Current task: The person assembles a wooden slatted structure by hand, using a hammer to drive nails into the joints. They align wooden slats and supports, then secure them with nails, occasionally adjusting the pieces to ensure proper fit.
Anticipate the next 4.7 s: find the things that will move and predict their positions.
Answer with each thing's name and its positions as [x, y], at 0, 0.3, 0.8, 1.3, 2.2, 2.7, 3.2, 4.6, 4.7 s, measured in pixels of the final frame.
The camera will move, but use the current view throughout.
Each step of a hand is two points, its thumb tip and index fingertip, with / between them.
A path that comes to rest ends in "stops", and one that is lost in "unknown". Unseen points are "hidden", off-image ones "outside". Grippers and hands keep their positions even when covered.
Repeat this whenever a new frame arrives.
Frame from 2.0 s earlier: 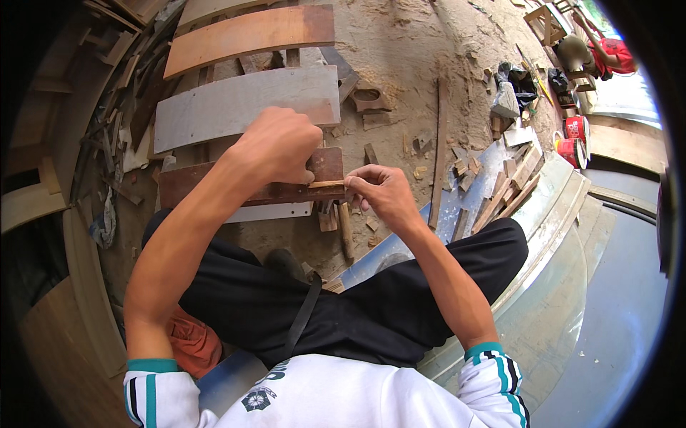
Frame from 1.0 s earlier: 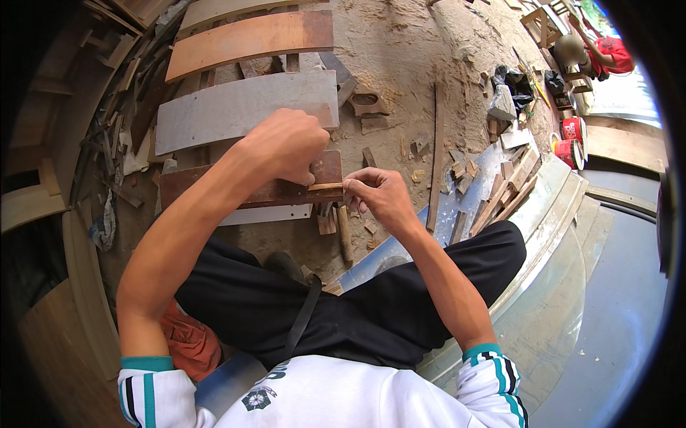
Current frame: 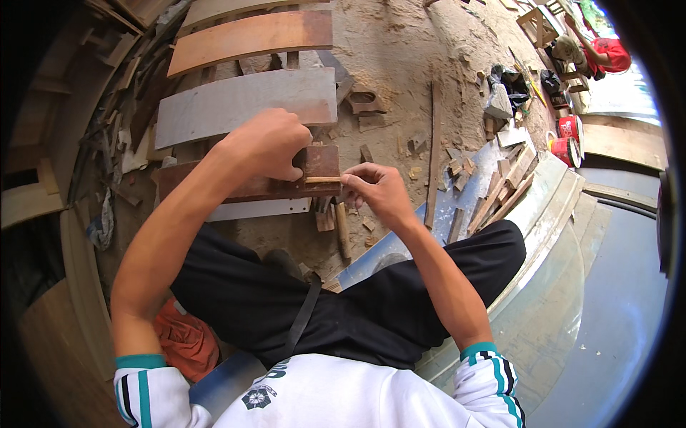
thin wooden stick: [323, 180] [376, 149] [327, 181] [324, 163] [309, 174] [309, 176] hidden hidden hidden
left hand: [289, 172]/[289, 151] [288, 198]/[299, 145] [295, 198]/[305, 145] [301, 198]/[302, 147] [301, 196]/[303, 144] [301, 196]/[304, 145] [300, 193]/[306, 143] [297, 174]/[303, 147] [289, 167]/[297, 148]
right hand: [344, 177]/[343, 180] [394, 158]/[391, 157] [351, 186]/[350, 180] [335, 179]/[332, 166] [326, 179]/[328, 173] [326, 181]/[325, 172] [390, 179]/[393, 179] [381, 196]/[387, 190] [384, 171]/[388, 159]

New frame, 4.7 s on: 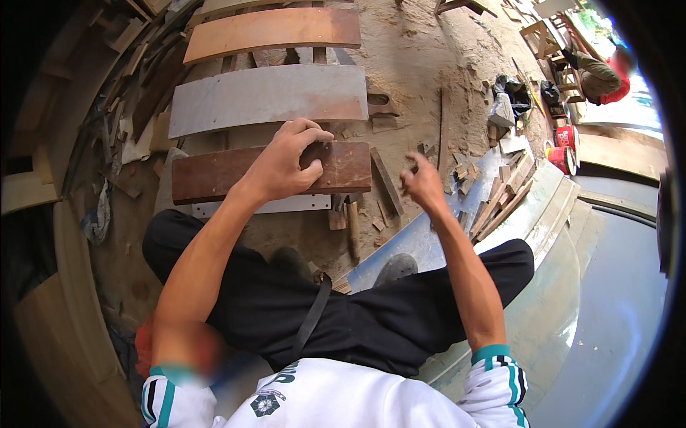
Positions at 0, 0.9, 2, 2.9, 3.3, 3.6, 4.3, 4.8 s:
claw hammer: [353, 220] [353, 220] [353, 220] [353, 220] [353, 220] [355, 217] [415, 191] [376, 192]
left hand: [318, 161]/[327, 143] [319, 151]/[323, 147] [324, 154]/[325, 150] [327, 159]/[331, 151] [336, 163]/[339, 155] [338, 165]/[340, 159] stops
right hand: [401, 172]/[404, 162] [357, 166]/[357, 159] [354, 171]/[354, 159] [360, 169]/[345, 151] [376, 159]/[363, 137] [355, 215]/[365, 213] [403, 187]/[407, 204] [365, 213]/[375, 209]

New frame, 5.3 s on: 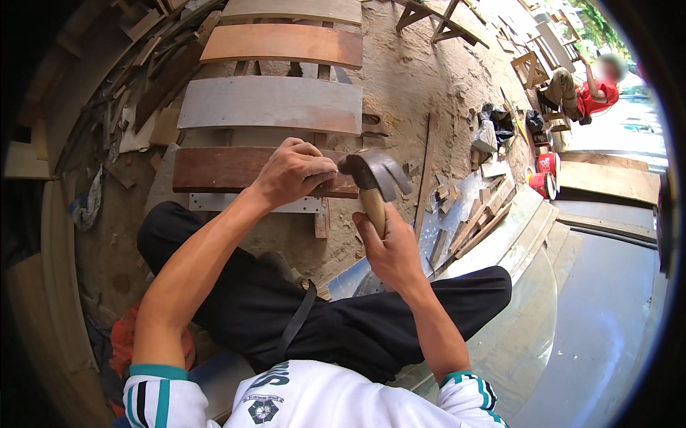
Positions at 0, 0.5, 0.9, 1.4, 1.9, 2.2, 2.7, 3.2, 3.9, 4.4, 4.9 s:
claw hammer: [372, 197] [377, 201] [375, 193] [377, 167] [338, 174] [343, 172] [379, 179] [403, 180] [366, 215] [372, 219] [365, 216]
left hand: [331, 177]/[332, 171] [329, 176]/[333, 170] [320, 151]/[324, 145] [316, 141]/[295, 152] [318, 136]/[291, 148] [320, 152]/[294, 164] [315, 155]/[292, 167] [320, 157]/[295, 167] [320, 155]/[298, 169] stops
right hand: [358, 217]/[371, 214] [353, 217]/[366, 214] [359, 209]/[364, 212] [359, 169]/[361, 173] [317, 189]/[322, 170] [317, 194]/[321, 176] [359, 189]/[367, 188] [378, 196]/[387, 196] [349, 231]/[359, 235] [353, 238]/[366, 227] [345, 231]/[355, 232]

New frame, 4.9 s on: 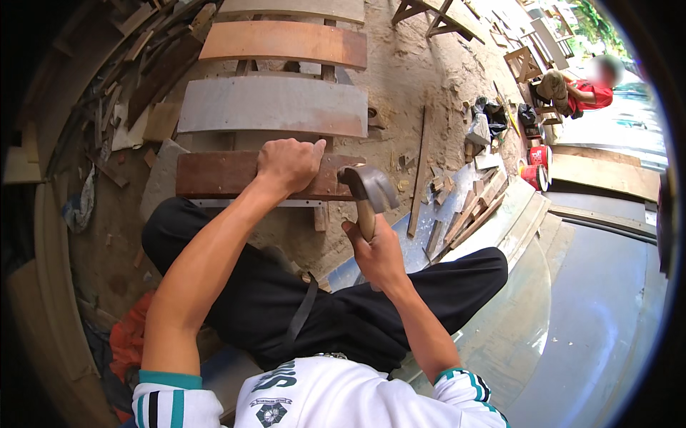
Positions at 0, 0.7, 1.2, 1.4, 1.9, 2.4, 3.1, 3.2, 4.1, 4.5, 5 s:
slatted wooden frame: [274, 106] [275, 106] [271, 106] [272, 106] [277, 106] [272, 107] [282, 67] [290, 66] [290, 49] [291, 58] [273, 55]
claw hammer: [366, 209] [408, 226] [367, 197] [410, 209] [366, 213] [375, 197] [384, 195] [381, 197] [400, 217] stops
left hand: [322, 144]/[304, 163] [323, 144]/[302, 165] [322, 147]/[302, 165] [322, 144]/[302, 165] [325, 146]/[305, 165] [322, 142]/[301, 162] [334, 66]/[295, 79] [335, 62]/[298, 76] [306, 37]/[270, 60] [314, 46]/[273, 73] [323, 56]/[290, 77]
right hand: [348, 224]/[358, 225] [364, 227]/[374, 231] [348, 213]/[359, 222] [371, 218]/[381, 230] [351, 228]/[361, 231] [356, 213]/[365, 206] [376, 201]/[383, 204] [371, 204]/[378, 205] [321, 131]/[327, 127] [323, 136]/[332, 130] [332, 141]/[338, 138]

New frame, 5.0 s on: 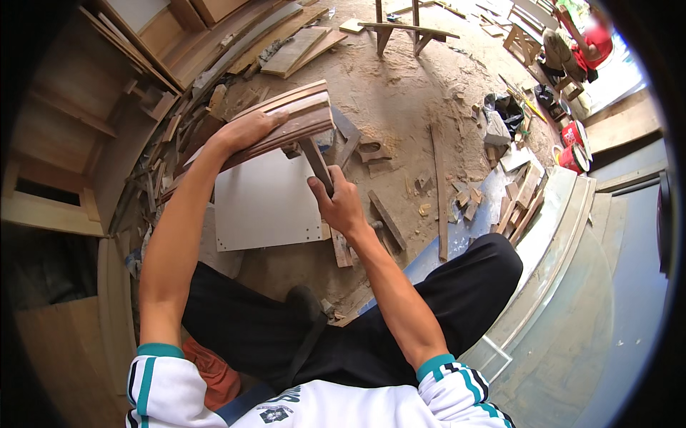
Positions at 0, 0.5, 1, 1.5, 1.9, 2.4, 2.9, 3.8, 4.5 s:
slatted wooden frame: [253, 123] [265, 135] [270, 148] [272, 160] stops
claw hammer: [378, 232] [378, 232] [377, 250] [375, 242] [402, 204] [343, 221] [365, 222] [364, 220] [347, 221]
left hand: [290, 112]/[277, 136] [314, 130]/[290, 153] [316, 156]/[299, 177] [319, 182]/[304, 200] [318, 185]/[304, 203] [313, 181]/[305, 195] [313, 181]/[307, 195] [320, 177]/[315, 192] [319, 176]/[312, 189]
right hand: [312, 179]/[324, 176] [344, 181]/[344, 182] [379, 252]/[396, 250] [376, 250]/[386, 245] [396, 207]/[402, 215] [337, 235]/[349, 234] [347, 234]/[363, 242] [346, 234]/[363, 244] [340, 234]/[354, 244]

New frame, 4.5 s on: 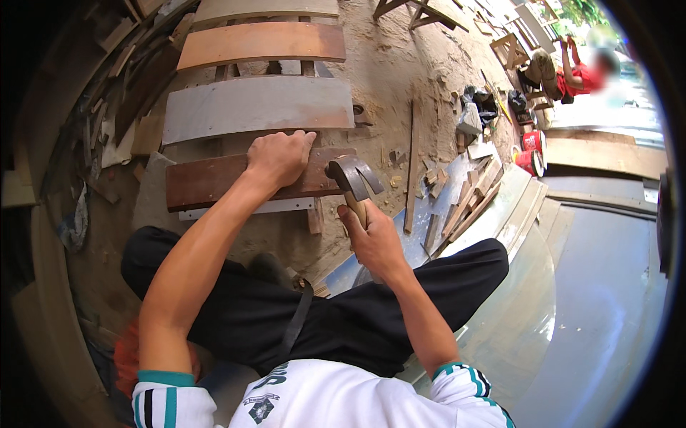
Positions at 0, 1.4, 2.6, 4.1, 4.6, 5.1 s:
slatted wooden frame: [259, 107] [290, 98] [290, 77] [293, 5] [310, 9] [291, 28]
claw hammer: [356, 197] [352, 188] [348, 210] [352, 220] stops
left hand: [312, 137]/[296, 149] [314, 138]/[274, 137] [303, 150]/[309, 88] [230, 4]/outside [252, 11]/outside [150, 25]/[186, 39]
right hand: [343, 209]/[351, 219] [333, 186]/[333, 202] [342, 214]/[349, 206] [345, 63]/[332, 67] [365, 64]/[361, 74] [371, 74]/[368, 90]

